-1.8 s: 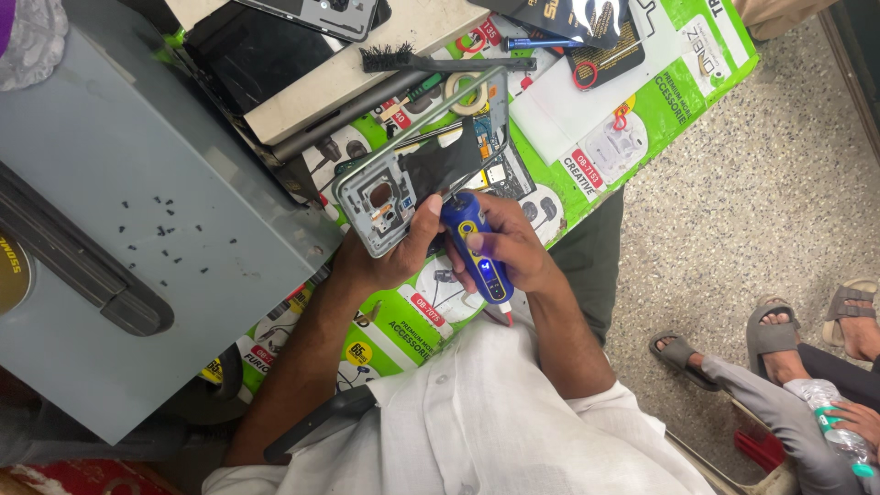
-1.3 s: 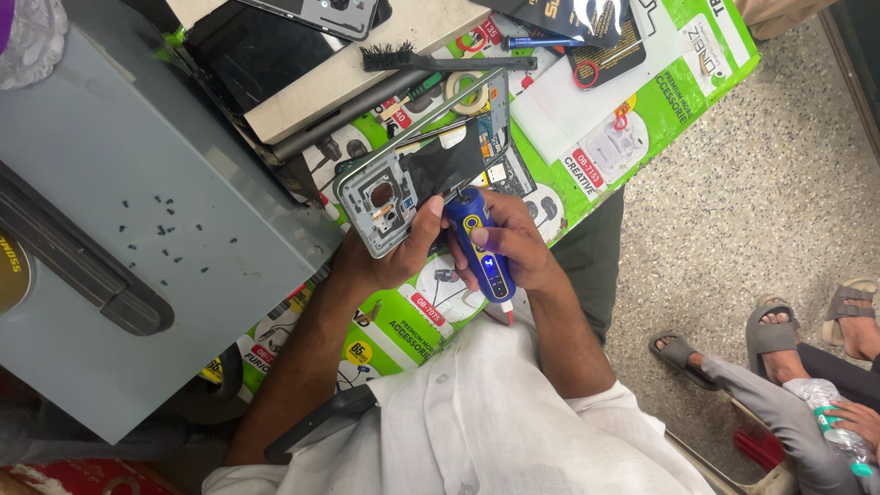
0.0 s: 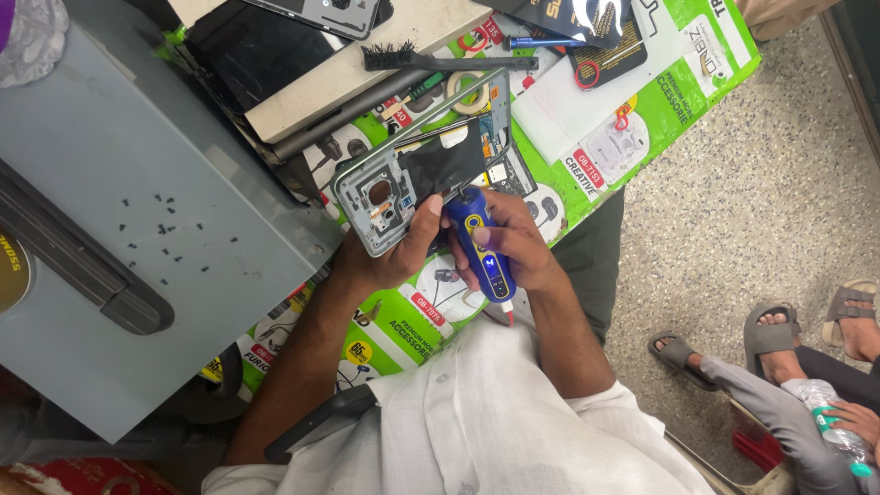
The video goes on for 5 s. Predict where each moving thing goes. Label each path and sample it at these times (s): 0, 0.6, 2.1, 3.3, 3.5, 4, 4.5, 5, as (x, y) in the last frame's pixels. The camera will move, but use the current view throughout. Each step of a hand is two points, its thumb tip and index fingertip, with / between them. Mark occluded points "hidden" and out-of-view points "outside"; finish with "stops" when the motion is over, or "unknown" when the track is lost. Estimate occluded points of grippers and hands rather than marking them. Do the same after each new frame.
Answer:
left hand: (439, 205)/(437, 220) (435, 204)/(440, 206) (443, 202)/(437, 198) (431, 203)/(439, 170) (431, 205)/(437, 169) (432, 208)/(439, 192) (435, 206)/(437, 167) (430, 208)/(434, 181)

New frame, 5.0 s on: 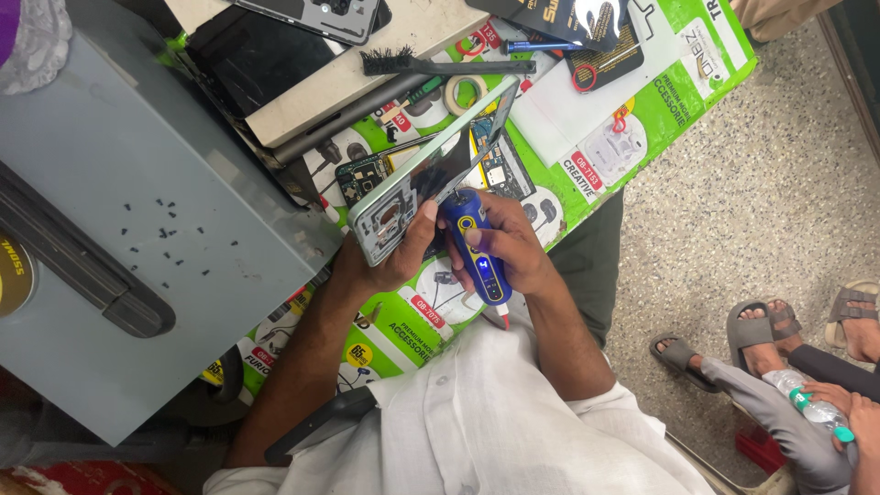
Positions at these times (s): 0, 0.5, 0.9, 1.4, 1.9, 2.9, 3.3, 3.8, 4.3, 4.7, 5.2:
silver phone mid-frame: (433, 172) (431, 171) (422, 169) (426, 169) (421, 166) (421, 169) (417, 169) (419, 170) (432, 169) (424, 163) (415, 165)
left hand: (431, 210)/(435, 184) (428, 208)/(431, 171) (428, 208)/(432, 205) (428, 206)/(438, 194) (424, 207)/(434, 195) (423, 210)/(428, 193) (423, 212)/(428, 187) (423, 212)/(430, 196) (429, 208)/(445, 186) (428, 202)/(444, 201) (423, 203)/(440, 196)

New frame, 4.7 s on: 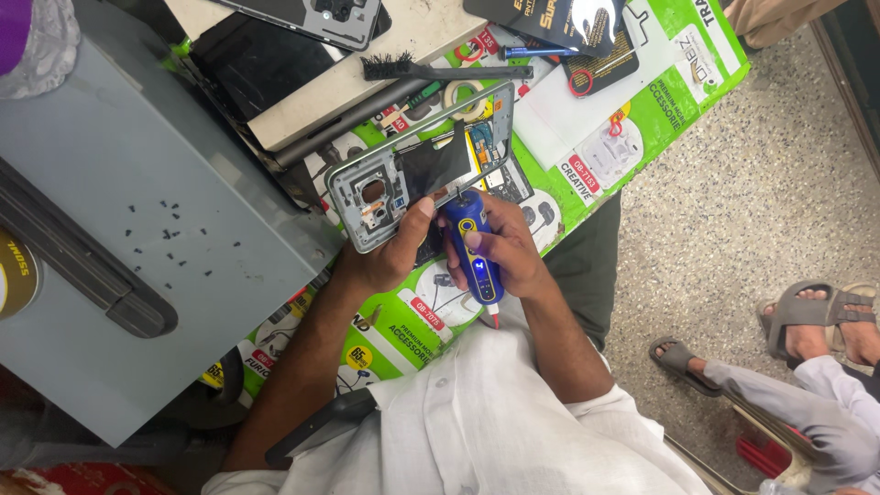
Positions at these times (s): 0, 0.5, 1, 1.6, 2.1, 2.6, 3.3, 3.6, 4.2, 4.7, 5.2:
silver phone mid-frame: (424, 166) (414, 168) (416, 170) (426, 167) (427, 167) (418, 164) (425, 164) (427, 167) (426, 168) (418, 168) (405, 155)
blue and yellow rotary tool: (474, 249) (476, 246) (478, 245) (474, 247) (475, 245) (479, 244) (478, 244) (478, 244) (481, 243) (476, 244) (517, 226)
left hand: (427, 205)/(443, 204) (423, 206)/(439, 199) (422, 209)/(445, 198) (424, 203)/(448, 179) (426, 202)/(454, 189) (418, 200)/(445, 178) (424, 200)/(446, 184) (424, 203)/(449, 185) (424, 205)/(448, 183) (421, 205)/(442, 184) (402, 199)/(431, 192)
right hand: (473, 240)/(446, 221) (473, 236)/(449, 219) (476, 232)/(449, 216) (474, 239)/(445, 222) (472, 235)/(448, 219) (480, 234)/(452, 217) (477, 237)/(452, 219) (476, 236)/(449, 220) (480, 233)/(453, 218) (476, 236)/(449, 219) (546, 204)/(508, 185)

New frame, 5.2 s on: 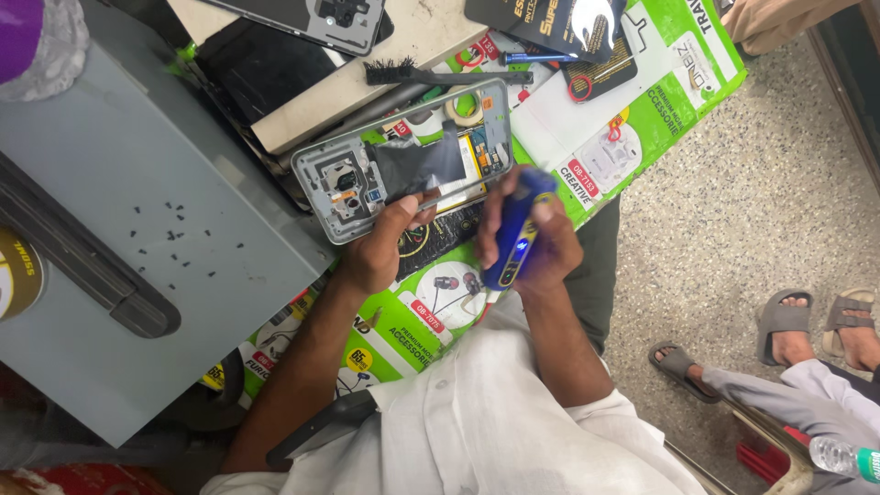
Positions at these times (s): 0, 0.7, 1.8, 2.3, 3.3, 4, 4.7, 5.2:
silver phone mid-frame: (407, 161) (461, 169) (487, 152) (449, 135) (481, 81) (417, 135) (372, 68) (386, 93)
blue and yellow rotary tool: (517, 231) (547, 244) (531, 262) (502, 231) (501, 229) (498, 229) (455, 247) (461, 253)
left hand: (404, 204)/(432, 197) (462, 209)/(459, 175) (468, 200)/(465, 191) (393, 154)/(426, 143) (436, 181)/(421, 151) (351, 158)/(451, 118) (308, 100)/(421, 43) (395, 149)/(434, 37)
right hand: (546, 209)/(509, 191) (543, 216)/(561, 202) (509, 248)/(522, 227) (471, 216)/(500, 189) (483, 211)/(507, 190) (466, 225)/(491, 196) (446, 239)/(431, 185) (458, 241)/(470, 190)

